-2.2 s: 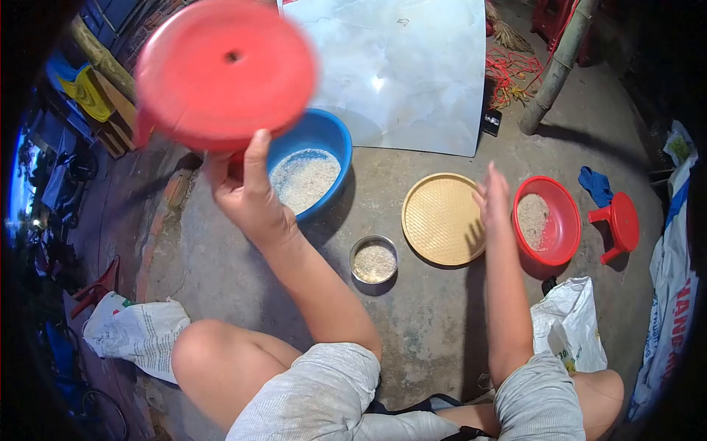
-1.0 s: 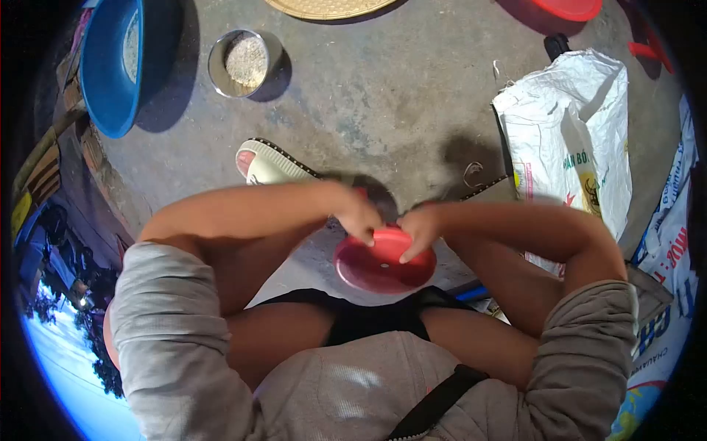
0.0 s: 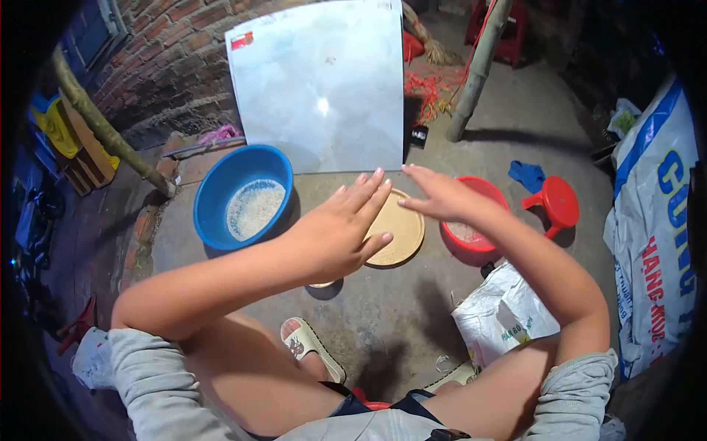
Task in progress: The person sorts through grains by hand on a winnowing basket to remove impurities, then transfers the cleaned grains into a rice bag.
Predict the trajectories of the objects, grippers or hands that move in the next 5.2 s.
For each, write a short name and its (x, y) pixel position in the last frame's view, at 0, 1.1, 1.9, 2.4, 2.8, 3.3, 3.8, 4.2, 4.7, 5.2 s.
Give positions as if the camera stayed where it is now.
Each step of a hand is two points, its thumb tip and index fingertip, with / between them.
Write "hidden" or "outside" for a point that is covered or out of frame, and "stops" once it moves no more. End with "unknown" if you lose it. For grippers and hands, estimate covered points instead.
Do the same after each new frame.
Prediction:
small metal cup: (323, 284) (323, 284) (321, 267) (321, 233) (349, 222) (321, 226) (290, 255) stops
round woven winnowing basket: (395, 229) (395, 229) (395, 229) (377, 253) (379, 255) (379, 255) (379, 257) (372, 255) (381, 258) (364, 217)
left hand: (387, 238)/(386, 183) (331, 268)/(332, 219) (310, 277)/(302, 273) (313, 250)/(296, 228) (339, 243)/(331, 213) (318, 238)/(320, 237) (298, 261)/(308, 271) (427, 210)/(429, 223) (429, 439)/(451, 426) (283, 276)/(283, 270)
right hand: (401, 205)/(408, 167) (385, 221)/(394, 192) (391, 276)/(396, 257) (366, 274)/(368, 259) (379, 270)/(389, 251) (379, 268)/(390, 250) (415, 263)/(424, 259) (416, 263)/(423, 264) (422, 259)/(426, 256) (421, 209)/(419, 208)

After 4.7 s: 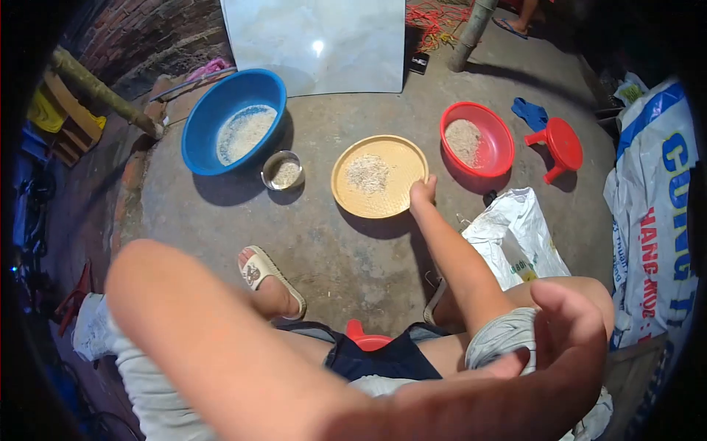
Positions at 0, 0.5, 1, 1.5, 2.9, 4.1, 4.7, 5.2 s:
round woven winnowing basket: (380, 176) (363, 126) (383, 122) (375, 141) (370, 135) (315, 125) (374, 126) (404, 125)
left hand: (464, 364)/(495, 341) (274, 119)/(273, 114) (298, 76)/(309, 90) (301, 112)/(305, 117) (292, 115)/(294, 117) (247, 98)/(259, 107) (295, 93)/(301, 103) (335, 90)/(337, 98)
right hand: (423, 178)/(427, 176) (425, 118)/(423, 118) (466, 91)/(455, 95) (430, 102)/(422, 111) (429, 107)/(422, 116) (395, 96)/(387, 109) (439, 109)/(430, 114) (462, 109)/(450, 114)

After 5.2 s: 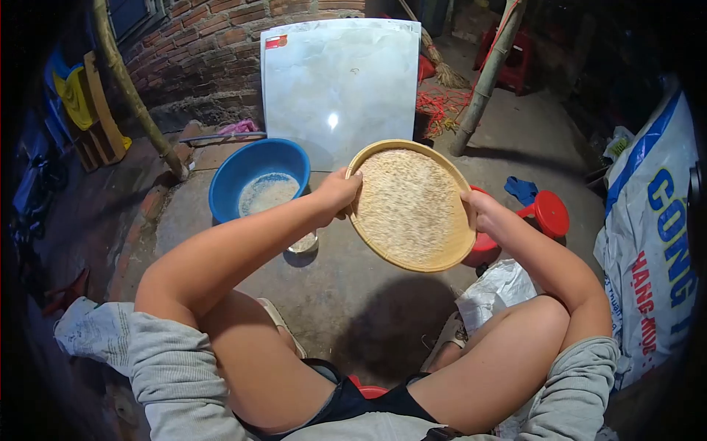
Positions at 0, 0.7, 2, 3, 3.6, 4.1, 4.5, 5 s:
round woven winnowing basket: (410, 205) (371, 203) (362, 209) (377, 202) (371, 204) (372, 205) (395, 227) (381, 214)
left hand: (361, 175)/(361, 181) (322, 171)/(326, 178) (313, 180)/(318, 190) (331, 178)/(327, 188) (324, 180)/(323, 188) (316, 181)/(319, 191) (350, 217)/(345, 228) (327, 190)/(329, 204)
right hand: (455, 193)/(446, 196) (431, 196)/(420, 200) (423, 201)/(416, 206) (419, 206)/(426, 199) (415, 213)/(433, 186) (417, 201)/(430, 199) (438, 209)/(442, 215) (434, 206)/(437, 207)

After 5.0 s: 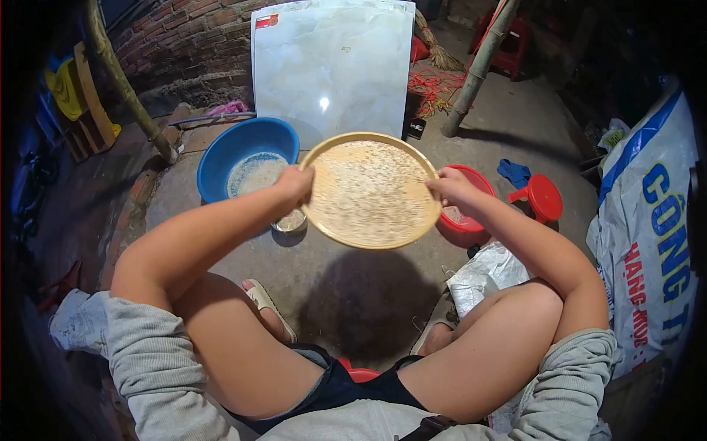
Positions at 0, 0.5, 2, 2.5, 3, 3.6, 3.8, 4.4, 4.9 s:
round woven winnowing basket: (370, 190) (361, 187) (380, 159) (366, 235) (350, 251) stops
left hand: (315, 165)/(318, 179) (305, 156)/(304, 167) (322, 136)/(314, 133) (327, 226)/(322, 223) (314, 247)/(308, 242) (376, 271)/(379, 257) (371, 279)/(369, 273) (357, 211)/(356, 221) (357, 190)/(354, 204)
right hand: (425, 183)/(428, 184) (422, 194)/(423, 198) (439, 158)/(446, 166) (410, 225)/(416, 223) (389, 244)/(393, 242) (389, 243)/(393, 241) (388, 245)/(393, 243) (361, 236)/(352, 237) (356, 227)/(344, 227)

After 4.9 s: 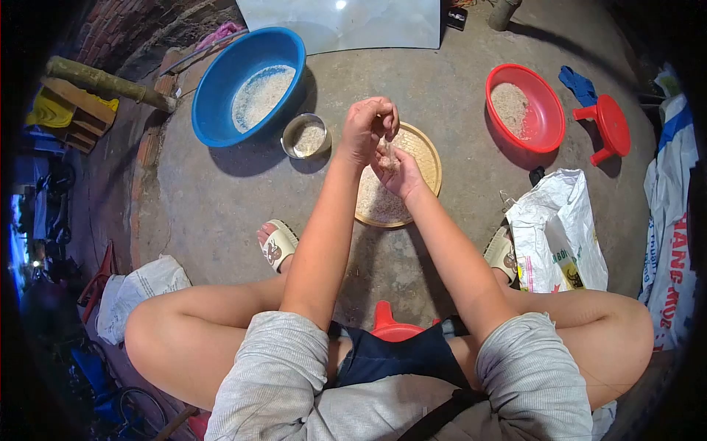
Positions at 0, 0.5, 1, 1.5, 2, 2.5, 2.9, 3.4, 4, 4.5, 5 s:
left hand: (387, 101)/(385, 122) (362, 109)/(369, 124) (384, 142)/(402, 141) (366, 143)/(375, 141) (274, 121)/(286, 122) (294, 128)/(299, 125) (385, 147)/(379, 132) (379, 148)/(380, 142) (392, 141)/(387, 127) (422, 176)/(423, 156) (398, 202)/(401, 200)
right hand: (392, 145)/(376, 146) (406, 143)/(401, 156) (393, 123)/(387, 148) (361, 150)/(359, 143) (398, 167)/(404, 146) (403, 164)/(410, 145) (404, 163)/(411, 145) (416, 140)/(404, 141) (450, 137)/(441, 152) (448, 147)/(441, 159) (440, 145)/(434, 158)

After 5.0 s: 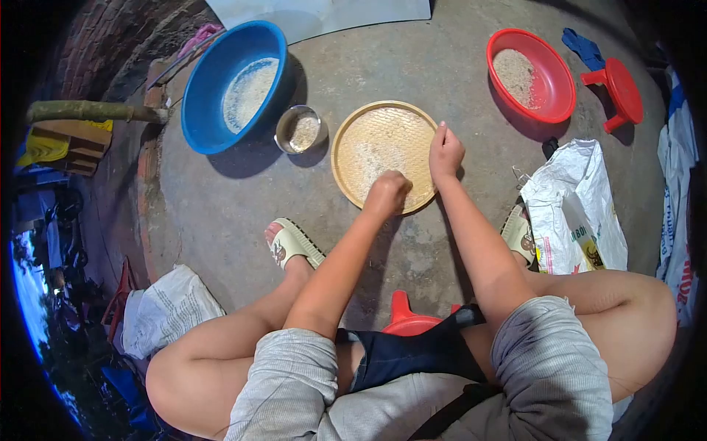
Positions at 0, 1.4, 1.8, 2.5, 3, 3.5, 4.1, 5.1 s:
left hand: (405, 188)/(407, 186) (399, 158)/(397, 148) (360, 144)/(384, 140) (376, 132)/(395, 125) (432, 125)/(455, 127) (447, 124)/(465, 126) (412, 112)/(426, 115) (402, 99)/(415, 102)
right hand: (443, 124)/(438, 137) (396, 135)/(383, 143) (394, 126)/(386, 139) (376, 136)/(380, 144) (433, 136)/(428, 139) (455, 145)/(443, 150) (471, 264)/(464, 198) (521, 130)/(515, 111)

